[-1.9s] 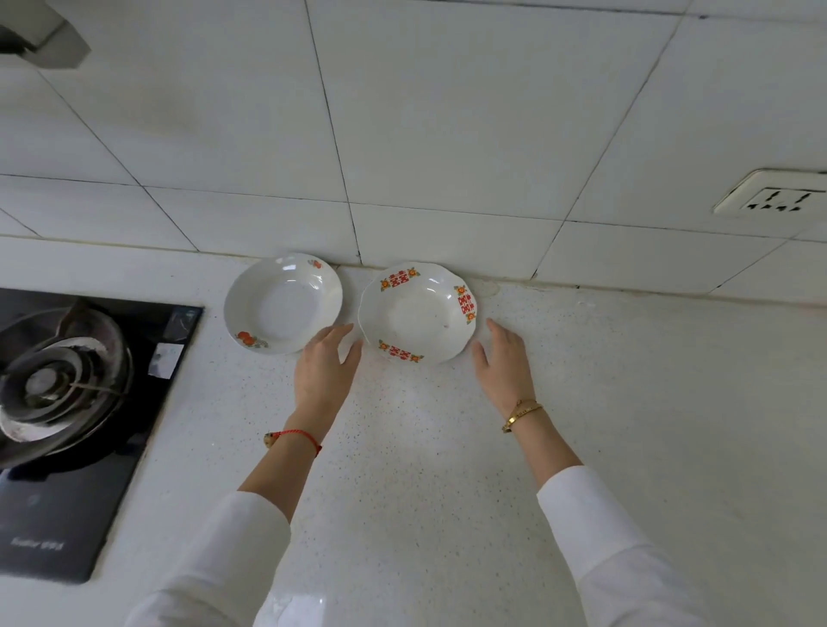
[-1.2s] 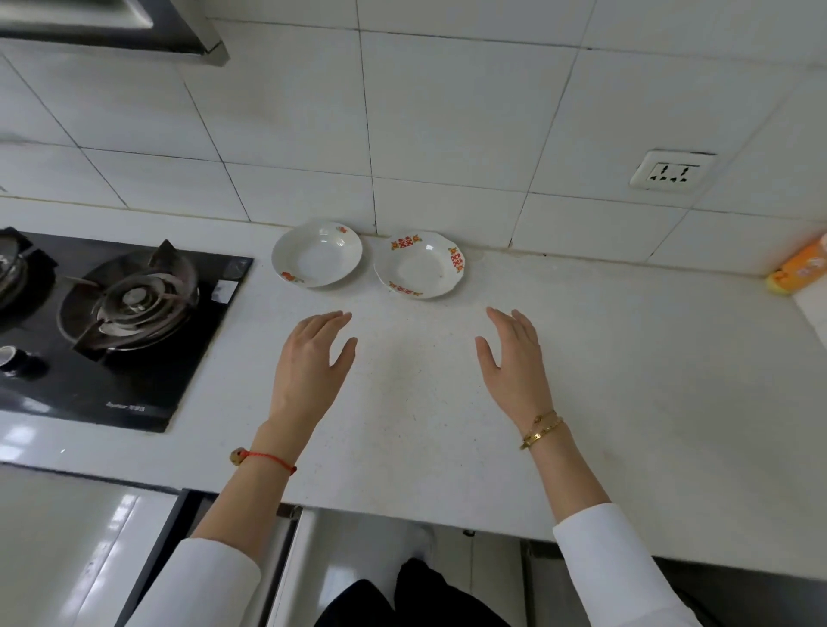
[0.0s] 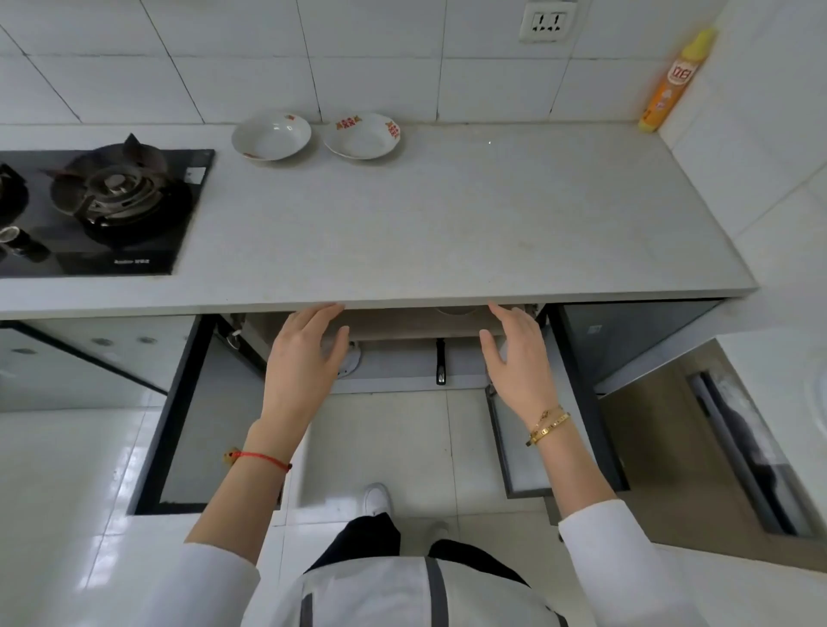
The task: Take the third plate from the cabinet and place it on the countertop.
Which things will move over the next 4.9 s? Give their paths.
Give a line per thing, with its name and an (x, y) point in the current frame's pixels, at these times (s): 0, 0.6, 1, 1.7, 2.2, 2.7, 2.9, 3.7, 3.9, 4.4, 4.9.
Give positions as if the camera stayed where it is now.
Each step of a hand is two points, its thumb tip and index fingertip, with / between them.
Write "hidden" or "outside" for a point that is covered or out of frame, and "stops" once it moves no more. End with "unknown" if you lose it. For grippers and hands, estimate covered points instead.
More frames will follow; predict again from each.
white plate with pink flowers: (455, 310) (455, 310) (455, 310) (455, 310) (455, 310) (455, 300) (455, 300) (435, 349) (429, 359) (416, 350) (411, 363)
left hand: (342, 330)/(340, 307) (401, 360)/(398, 336) (412, 350)/(411, 333) (420, 336)/(418, 325) (422, 309)/(419, 301) (430, 300)/(424, 305) (432, 301)/(428, 307) (407, 352)/(409, 345) (400, 363)/(403, 357) (390, 361)/(391, 352) (382, 385)/(381, 374)
right hand: (486, 331)/(492, 306) (523, 354)/(526, 329) (494, 342)/(497, 324) (476, 330)/(481, 318) (478, 302)/(483, 295) (479, 299)/(483, 296) (479, 300)/(478, 300) (462, 346)/(460, 336) (457, 356)/(454, 347) (446, 351)/(440, 340) (448, 372)/(442, 356)

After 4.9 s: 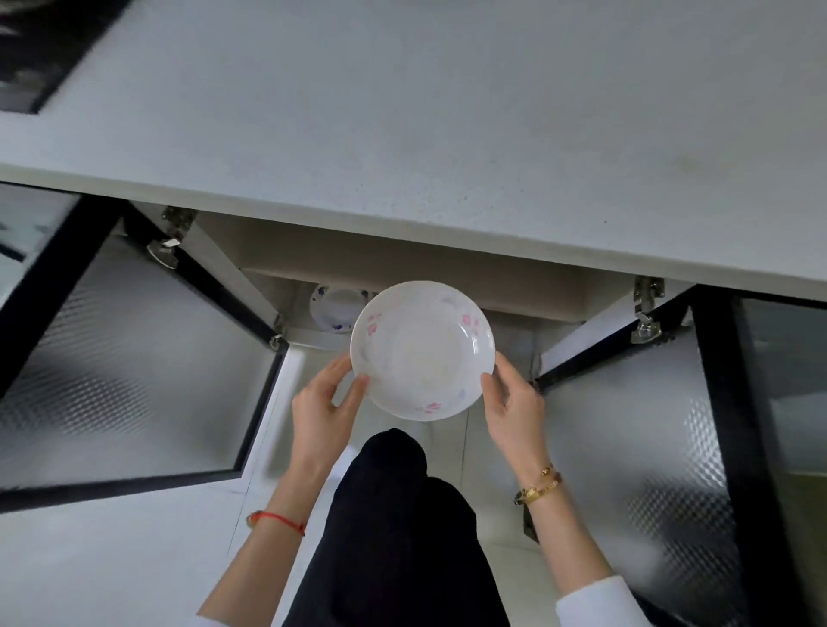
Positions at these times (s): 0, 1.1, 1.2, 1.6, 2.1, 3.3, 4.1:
white plate with pink flowers: (423, 350) (604, 159) (605, 80) outside outside outside outside
left hand: (365, 376)/(369, 355) (394, 234)/(413, 160) (406, 161)/(430, 60) outside outside outside outside
right hand: (487, 375)/(482, 345) (766, 285)/(730, 220) (752, 212)/(722, 157) (747, 11)/outside outside outside outside

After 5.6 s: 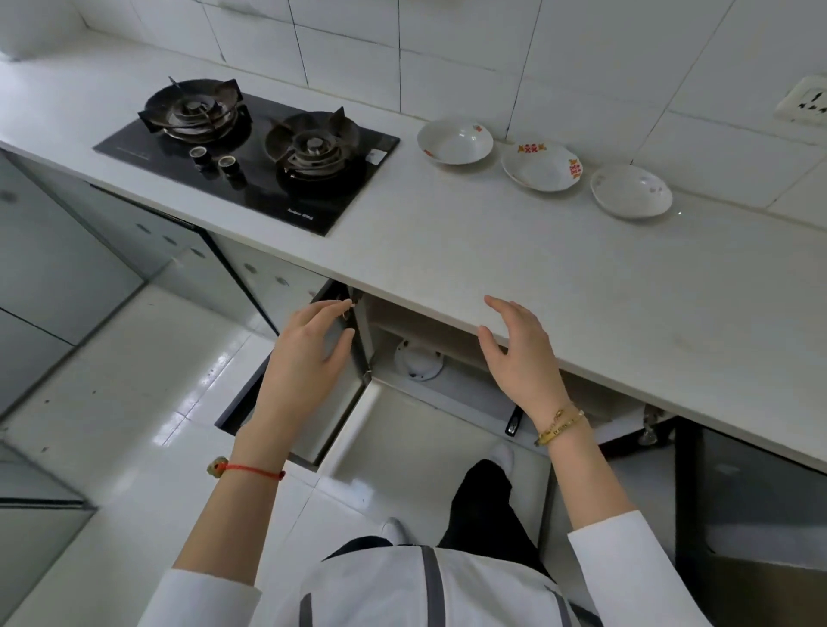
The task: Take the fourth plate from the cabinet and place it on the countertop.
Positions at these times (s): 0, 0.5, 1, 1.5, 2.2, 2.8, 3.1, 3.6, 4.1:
scalloped plate with blue flowers: (419, 358) (419, 358) (419, 358) (419, 358) (419, 358) (416, 359) (416, 359) (414, 365) (407, 372)
left hand: (348, 332)/(350, 302) (324, 364)/(325, 335) (350, 359)/(349, 338) (368, 363)/(366, 352) (384, 369)/(384, 360) (395, 363)/(391, 360) (394, 365)/(389, 366) (394, 372)/(394, 368) (385, 384)/(387, 374)
right hand: (481, 326)/(485, 297) (455, 356)/(458, 327) (459, 345)/(457, 321) (428, 369)/(427, 356) (428, 370)/(432, 360) (436, 364)/(442, 361) (436, 366)/(440, 362) (434, 373)/(437, 369) (428, 381)/(428, 375)

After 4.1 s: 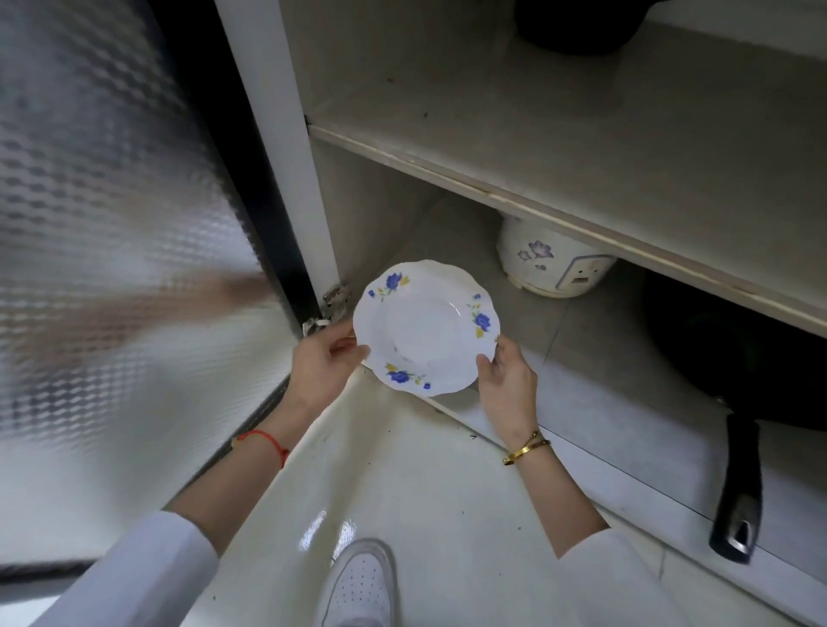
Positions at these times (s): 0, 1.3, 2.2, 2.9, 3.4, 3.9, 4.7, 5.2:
right hand: (482, 360)/(482, 344) (579, 534)/(530, 364) unknown

